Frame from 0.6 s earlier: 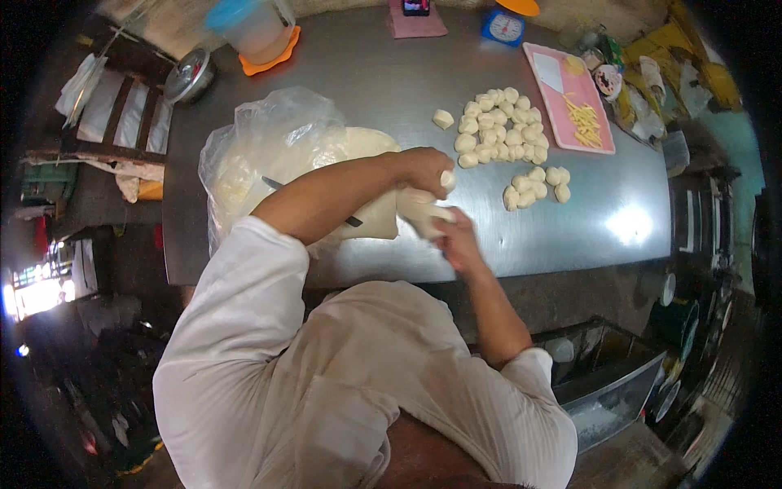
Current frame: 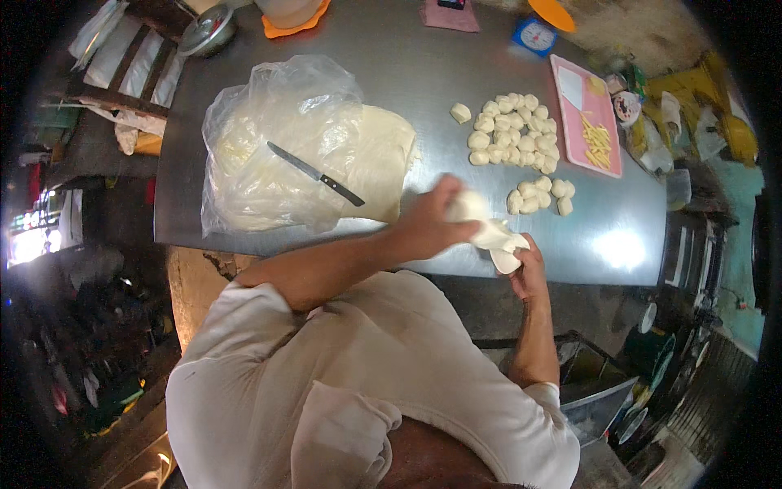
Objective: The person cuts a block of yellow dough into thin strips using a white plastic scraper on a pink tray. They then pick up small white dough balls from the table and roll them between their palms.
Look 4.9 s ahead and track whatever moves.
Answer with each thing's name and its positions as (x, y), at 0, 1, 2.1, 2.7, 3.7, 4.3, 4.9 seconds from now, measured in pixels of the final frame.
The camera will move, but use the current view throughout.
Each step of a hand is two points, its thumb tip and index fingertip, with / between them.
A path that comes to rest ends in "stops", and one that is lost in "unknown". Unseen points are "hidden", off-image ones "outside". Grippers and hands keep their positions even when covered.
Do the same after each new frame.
long strip of white dough: (489, 233) (387, 227) (395, 237) (382, 232) (386, 233) (402, 235) (410, 222)
small white dough ball: hidden (437, 214) (466, 192) (460, 126) stops
small white dough ball: hidden hidden hidden hidden hidden (469, 172) (452, 141)
left hand: (469, 225)/(453, 191) (428, 232)/(432, 203) (454, 234)/(451, 239) (431, 227)/(428, 187) (437, 238)/(445, 206) (455, 239)/(447, 239) (452, 227)/(452, 196)
right hand: (505, 243)/(502, 230) (418, 213)/(426, 203) (455, 193)/(463, 186) (440, 174)/(448, 152) (459, 202)/(475, 183) (446, 173)/(454, 164) (441, 207)/(445, 201)

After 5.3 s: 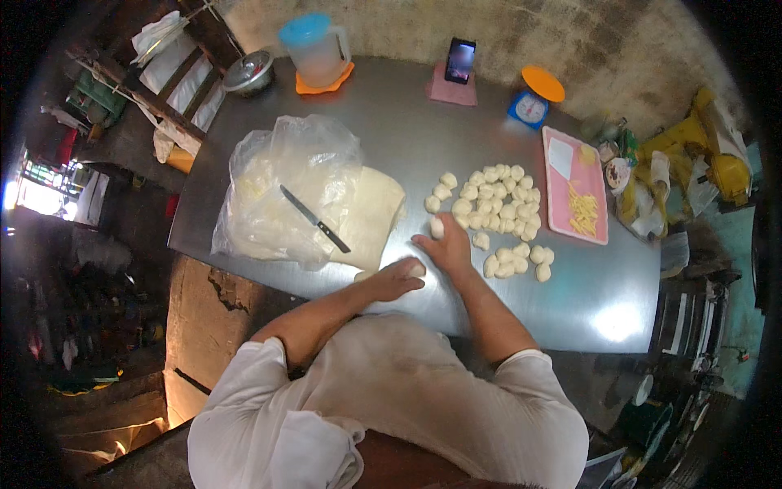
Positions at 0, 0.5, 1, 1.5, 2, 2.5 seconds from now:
long strip of white dough: (391, 276) (406, 272) (420, 264) (425, 273) (408, 268) (424, 262)
small white dough ball: (436, 227) (450, 210) stops
small white dough ball: hidden (428, 260) (460, 166) (457, 152) stops
small white dough ball: hidden hidden hidden (433, 250) (462, 172) (466, 164)
left hand: (418, 282)/(419, 274) (423, 282)/(427, 259) (424, 273)/(425, 265) (429, 265)/(431, 235) (422, 255)/(421, 257) (425, 264)/(427, 221)
right hand: (422, 232)/(435, 215) (411, 264)/(419, 258) (446, 172)/(461, 160) (416, 253)/(420, 253) (444, 178)/(457, 169) (412, 254)/(414, 250)

